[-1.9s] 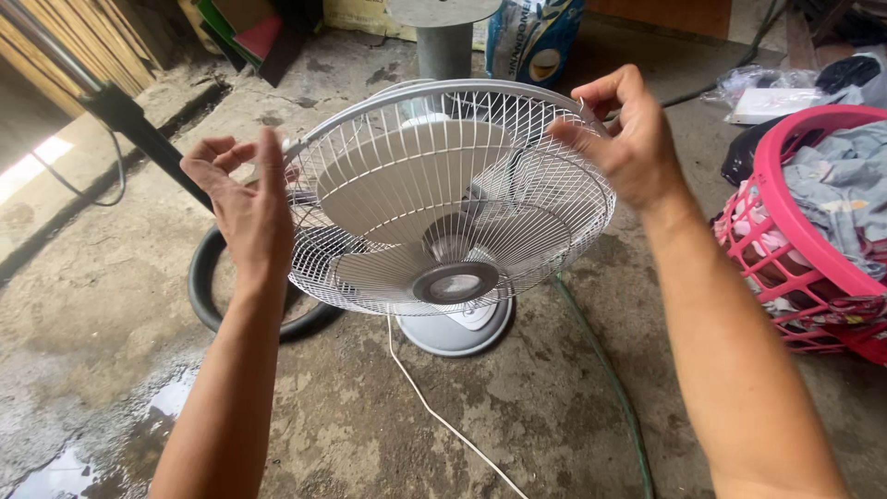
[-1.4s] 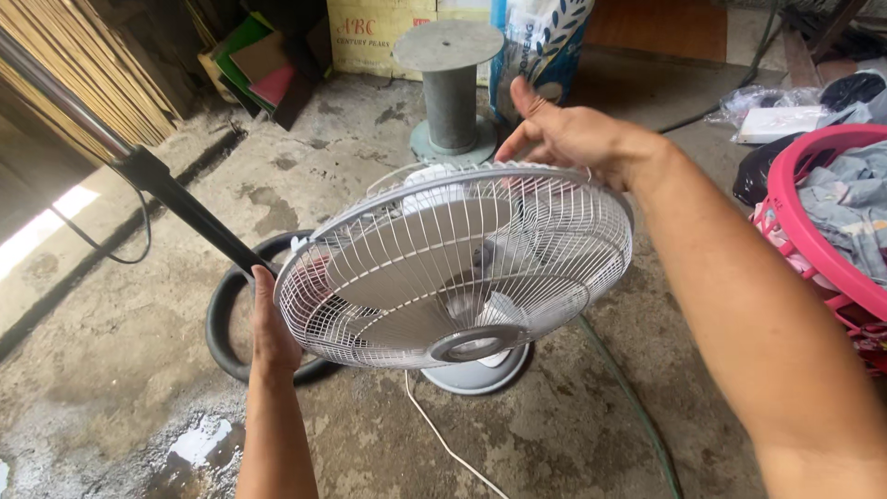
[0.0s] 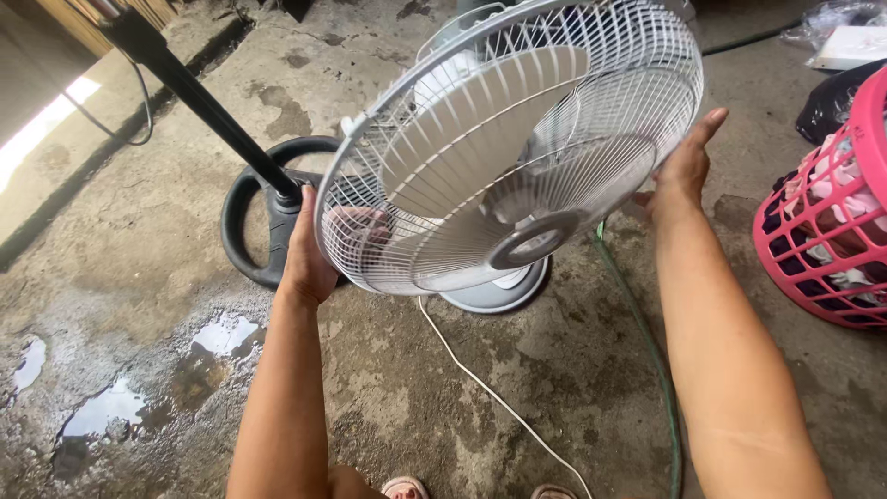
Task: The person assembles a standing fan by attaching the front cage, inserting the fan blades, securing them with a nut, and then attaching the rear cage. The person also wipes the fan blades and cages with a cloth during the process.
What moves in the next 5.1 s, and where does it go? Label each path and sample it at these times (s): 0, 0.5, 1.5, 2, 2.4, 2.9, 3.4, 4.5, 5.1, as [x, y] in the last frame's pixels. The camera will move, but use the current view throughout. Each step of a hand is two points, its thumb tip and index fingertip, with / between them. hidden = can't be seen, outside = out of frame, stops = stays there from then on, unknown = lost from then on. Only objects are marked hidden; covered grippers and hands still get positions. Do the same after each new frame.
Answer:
white desk fan: [502, 159] [495, 172] [451, 198] stops
red patterned cloth: hidden hidden outside outside outside [559, 87] [450, 23] outside outside
left hand: [307, 190]/[368, 210] [349, 195]/[392, 205] [811, 299]/[858, 275] [800, 286]/[849, 233] [769, 168]/outside [446, 71]/[444, 43] outside/[436, 44] outside outside
right hand: [730, 110]/[681, 126] [641, 154]/[613, 163] [869, 221]/outside outside outside [503, 179]/[501, 131] outside outside outside

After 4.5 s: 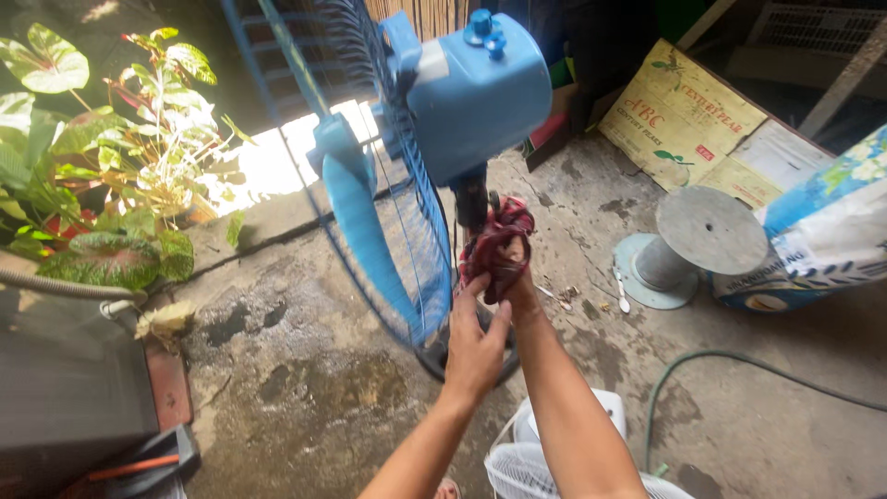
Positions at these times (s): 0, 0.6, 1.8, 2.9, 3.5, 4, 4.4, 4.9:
red patterned cloth: [496, 247] [485, 247] [509, 252] [508, 289] [496, 276] [520, 286] [522, 277] [483, 260]
left hand: [504, 304]/[482, 276] [481, 267]/[436, 241] [493, 238]/[463, 228] [482, 275]/[491, 282] [478, 285]/[475, 291] [490, 287]/[491, 297] [496, 271]/[500, 281] [483, 269]/[481, 266]
right hand: [520, 236]/[493, 224] [499, 231]/[481, 227] [491, 270]/[493, 254] [490, 200]/[494, 192] [479, 202]/[480, 194] [556, 240]/[549, 239] [524, 199]/[531, 193] [487, 205]/[477, 203]

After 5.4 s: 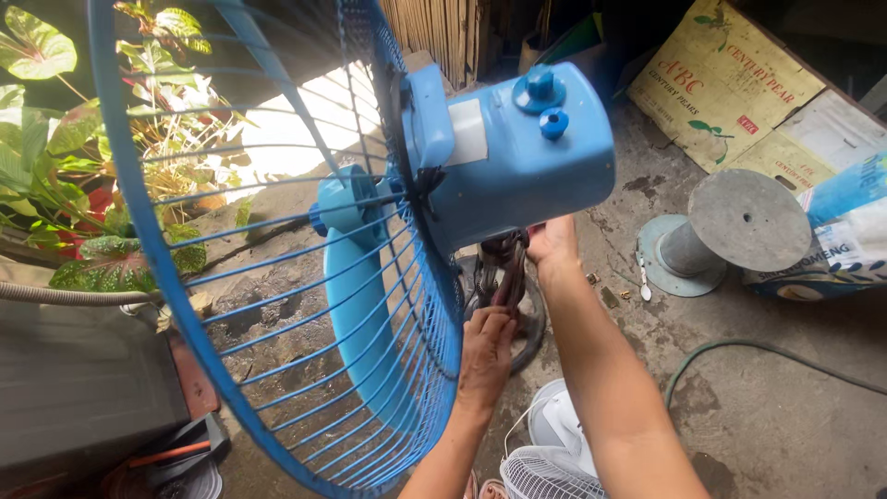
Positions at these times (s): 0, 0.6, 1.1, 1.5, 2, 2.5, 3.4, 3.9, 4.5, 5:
red patterned cloth: [507, 274] [487, 303] [436, 475] outside outside outside outside outside outside outside
left hand: [518, 319]/[515, 316] [491, 342]/[487, 331] [402, 466]/[401, 447] outside outside outside outside outside outside outside
right hand: [543, 193]/[535, 185] [506, 276]/[510, 251] [428, 369]/[411, 376] outside outside outside outside outside outside outside

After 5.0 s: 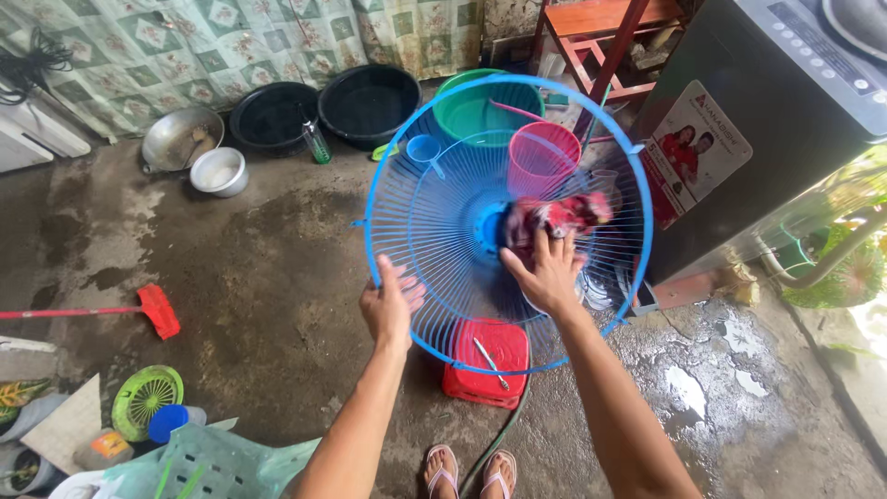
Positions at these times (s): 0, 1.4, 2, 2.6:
red patterned cloth: [552, 222] [542, 114] [519, 168] [549, 203]
round blue fan cage: [504, 226] [478, 229] [514, 236] [484, 188]
left hand: [386, 262]/[403, 271] [356, 257]/[364, 243] [387, 258]/[393, 248] [353, 240]/[355, 221]
right hand: [511, 254]/[538, 229] [522, 126]/[544, 89] [469, 192]/[473, 156] [511, 221]/[516, 198]

